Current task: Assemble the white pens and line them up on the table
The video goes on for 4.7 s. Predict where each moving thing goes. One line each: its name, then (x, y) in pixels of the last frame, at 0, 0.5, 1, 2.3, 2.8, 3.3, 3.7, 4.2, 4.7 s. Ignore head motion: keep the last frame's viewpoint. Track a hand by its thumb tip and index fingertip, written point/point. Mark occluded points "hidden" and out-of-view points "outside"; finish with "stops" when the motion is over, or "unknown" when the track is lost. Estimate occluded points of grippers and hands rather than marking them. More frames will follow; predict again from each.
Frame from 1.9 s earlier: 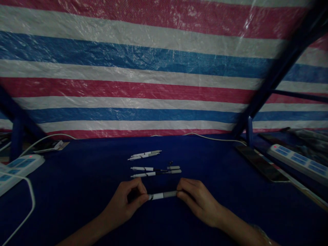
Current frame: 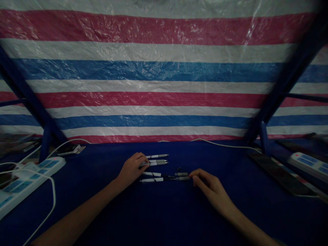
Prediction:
white pen: (156, 180) (156, 180) (157, 179) (167, 193) (166, 198) stops
gray pen grip: (183, 178) (183, 178) (183, 178) (182, 189) (181, 196) stops
left hand: (148, 164)/(149, 164) (150, 162)/(152, 157) (147, 183)/(152, 178) (156, 197)/(160, 196) (157, 204)/(157, 200) (156, 202)/(154, 198) (157, 203)/(154, 199) stops
right hand: (193, 175)/(190, 180) (193, 176)/(190, 179) (194, 181)/(187, 176) (188, 188)/(184, 186) (185, 192)/(191, 205) (186, 196)/(185, 198) (186, 197)/(184, 195) (185, 196)/(186, 200) (187, 199)/(185, 201)

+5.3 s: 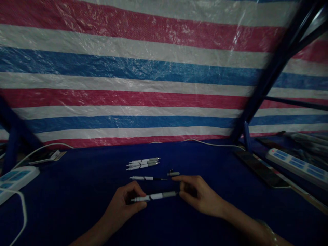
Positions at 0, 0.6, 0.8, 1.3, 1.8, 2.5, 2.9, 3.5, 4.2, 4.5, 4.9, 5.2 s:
white pen: (155, 197) (153, 194) (152, 192) (152, 193) (154, 196) (156, 203) (156, 201) (157, 199) (141, 169) stops
gray pen grip: (169, 195) (167, 191) (166, 189) (166, 190) (169, 192) (172, 200) (171, 198) (172, 196) (151, 168) stops
small metal pen tip: (173, 169) (170, 165) (178, 170) (176, 189) (177, 190) hidden hidden hidden (158, 168) stops
left hand: (147, 203)/(143, 200) (145, 199)/(141, 197) (144, 199)/(139, 197) (143, 200)/(138, 198) (147, 204)/(141, 201) (150, 209)/(143, 205) (148, 208)/(141, 204) (148, 204)/(143, 205) (133, 171)/(133, 169) (134, 171)/(135, 170) (133, 171)/(135, 170) (131, 172)/(135, 170)
right hand: (180, 191)/(171, 179) (174, 165)/(169, 166) (179, 170)/(177, 170) (179, 189)/(178, 189) (179, 190)/(177, 191) (179, 193)/(180, 207) (180, 194)/(179, 204) (178, 193)/(182, 205) (180, 178)/(178, 185) (182, 176)/(180, 182) (184, 174)/(181, 175) (185, 174)/(179, 170)

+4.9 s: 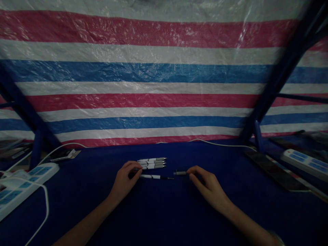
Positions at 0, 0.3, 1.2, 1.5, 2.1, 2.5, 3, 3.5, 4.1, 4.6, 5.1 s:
white pen: (155, 177) (155, 177) (156, 178) (158, 182) (160, 188) (162, 193) (163, 197) stops
gray pen grip: (180, 173) (180, 173) (186, 175) (186, 179) (181, 185) (178, 192) (178, 194) (177, 195) (177, 196) (177, 195) (177, 199)
left hand: (141, 169)/(143, 169) (139, 171)/(143, 169) (146, 183)/(150, 179) (146, 186)/(150, 183) (148, 191)/(152, 189) (153, 196)/(157, 195) (154, 201)/(157, 200) (153, 201)/(154, 202) stops
right hand: (190, 173)/(187, 175) (192, 174)/(185, 170) (193, 177)/(192, 179) (193, 180)/(193, 182) (189, 185)/(188, 185) (185, 192)/(182, 190) (184, 190)/(186, 200) (185, 197)/(181, 194) (182, 192)/(183, 201) (182, 197)/(179, 193) (179, 197)/(186, 209)

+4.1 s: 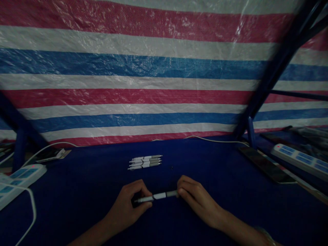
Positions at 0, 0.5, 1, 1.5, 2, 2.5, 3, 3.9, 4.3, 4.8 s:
white pen: (158, 196) (158, 196) (159, 197) (152, 191) (152, 191) (154, 195) (155, 194) (157, 197) stops
gray pen grip: (172, 193) (173, 192) (172, 196) (166, 190) (166, 189) (169, 193) (169, 192) (171, 193) stops
small metal pen tip: (172, 167) (172, 167) (172, 167) (172, 167) (180, 177) (179, 191) (180, 190) (180, 191) (174, 183) (167, 175)
left hand: (150, 202)/(149, 201) (150, 201)/(150, 201) (150, 201)/(149, 202) (148, 194)/(144, 193) (148, 196)/(142, 193) (148, 201)/(142, 196) (149, 201)/(143, 196) (154, 204)/(146, 200) (153, 203)/(146, 200) (151, 201)/(149, 204)
right hand: (178, 190)/(178, 198) (177, 194)/(174, 190) (175, 195)/(181, 206) (178, 169)/(171, 163) (181, 178)/(180, 177) (181, 192)/(179, 191) (180, 192)/(179, 191) (179, 192)/(181, 198) (180, 191)/(182, 200) (177, 186)/(187, 203)

